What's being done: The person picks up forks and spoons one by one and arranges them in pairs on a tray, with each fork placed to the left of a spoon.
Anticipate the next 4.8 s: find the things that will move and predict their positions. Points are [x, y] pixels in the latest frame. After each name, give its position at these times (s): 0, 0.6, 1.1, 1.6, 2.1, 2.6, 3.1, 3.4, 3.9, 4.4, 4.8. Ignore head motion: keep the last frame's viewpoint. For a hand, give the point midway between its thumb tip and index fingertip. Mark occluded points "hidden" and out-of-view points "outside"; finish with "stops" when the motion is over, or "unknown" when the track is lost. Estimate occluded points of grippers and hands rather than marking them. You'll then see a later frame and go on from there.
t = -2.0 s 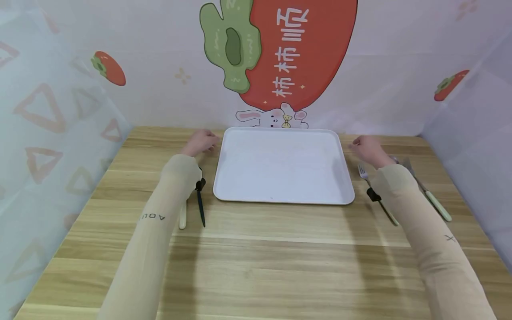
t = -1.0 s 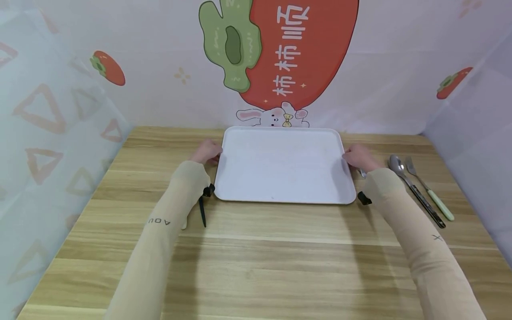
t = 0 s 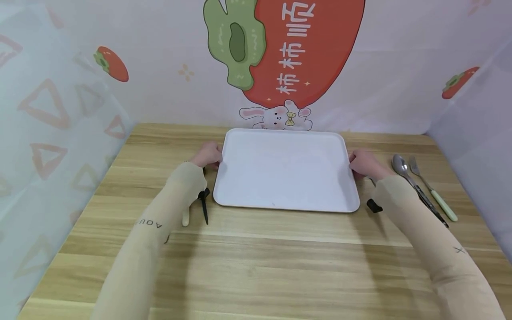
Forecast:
white rectangular tray: [286, 169] [287, 180] [287, 191] [287, 201] [287, 211] [287, 224] [287, 230] stops
left hand: [214, 159] [214, 170] [212, 179] [211, 189] [208, 198] [205, 209] [205, 214] [205, 214] [203, 219] [204, 213] [200, 204]
right hand: [349, 166] [351, 176] [354, 186] [355, 195] [357, 206] [361, 219] [361, 224] stops

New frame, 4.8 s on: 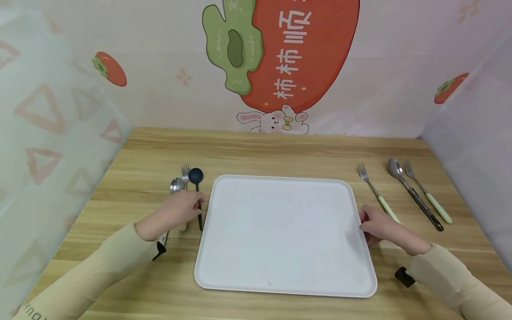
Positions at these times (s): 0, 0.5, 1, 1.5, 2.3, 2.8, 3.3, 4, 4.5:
fork with cream handle: [185, 196] [185, 196] [185, 196] [185, 197] [185, 198] [186, 191] [197, 195] [218, 206] [224, 216]
left hand: [198, 208] [187, 203] [182, 201] [181, 205] [182, 205] [182, 195] [192, 198] [213, 212] [219, 223]

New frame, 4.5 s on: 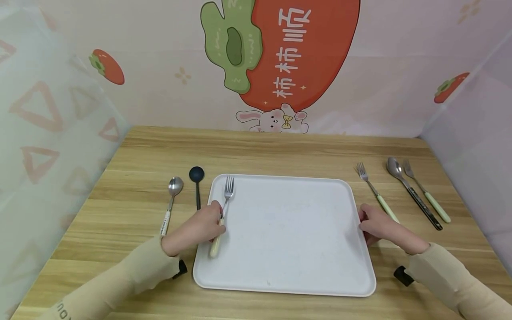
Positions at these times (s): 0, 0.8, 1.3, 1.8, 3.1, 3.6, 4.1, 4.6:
left hand: [218, 223] [217, 227] [218, 224] [212, 215] [185, 194] [171, 198] [167, 207] [166, 214]

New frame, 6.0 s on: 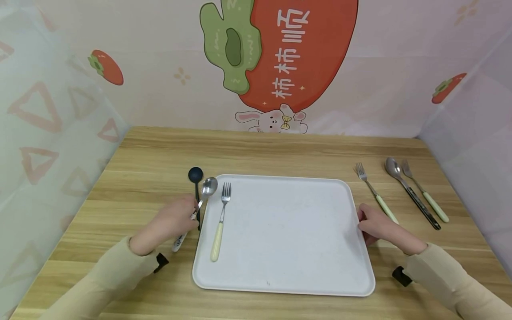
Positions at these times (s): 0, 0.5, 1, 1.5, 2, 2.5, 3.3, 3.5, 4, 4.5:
metal spoon with white handle: [194, 212] [213, 214] [229, 217] [235, 219] [239, 220] stops
left hand: [191, 217] [209, 219] [224, 222] [231, 224] [236, 221] [239, 219] [234, 216] [224, 210] [206, 208] [202, 214]

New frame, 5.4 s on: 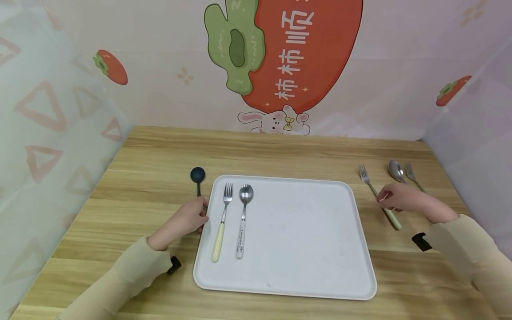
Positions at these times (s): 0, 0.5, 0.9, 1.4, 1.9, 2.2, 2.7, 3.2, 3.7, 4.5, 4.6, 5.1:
fork with pale green handle: [379, 197] [379, 197] [379, 197] [379, 197] [380, 199] [381, 199] [371, 199] [362, 202] [355, 207] [337, 219] [334, 220] [317, 222]
right hand: [377, 204] [380, 199] [380, 199] [378, 200] [379, 203] [380, 202] [371, 203] [362, 207] [355, 212] [337, 224] [335, 225] [317, 227]

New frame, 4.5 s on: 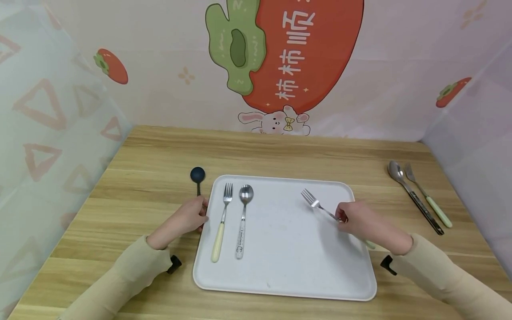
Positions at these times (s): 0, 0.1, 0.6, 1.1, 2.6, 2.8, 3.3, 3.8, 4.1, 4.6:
fork with pale green handle: [337, 220] [334, 220] [318, 223] [304, 230] [276, 229] [273, 229] [267, 227] stops
right hand: [337, 225] [335, 225] [317, 228] [304, 234] [272, 232] [269, 232] [263, 230] stops

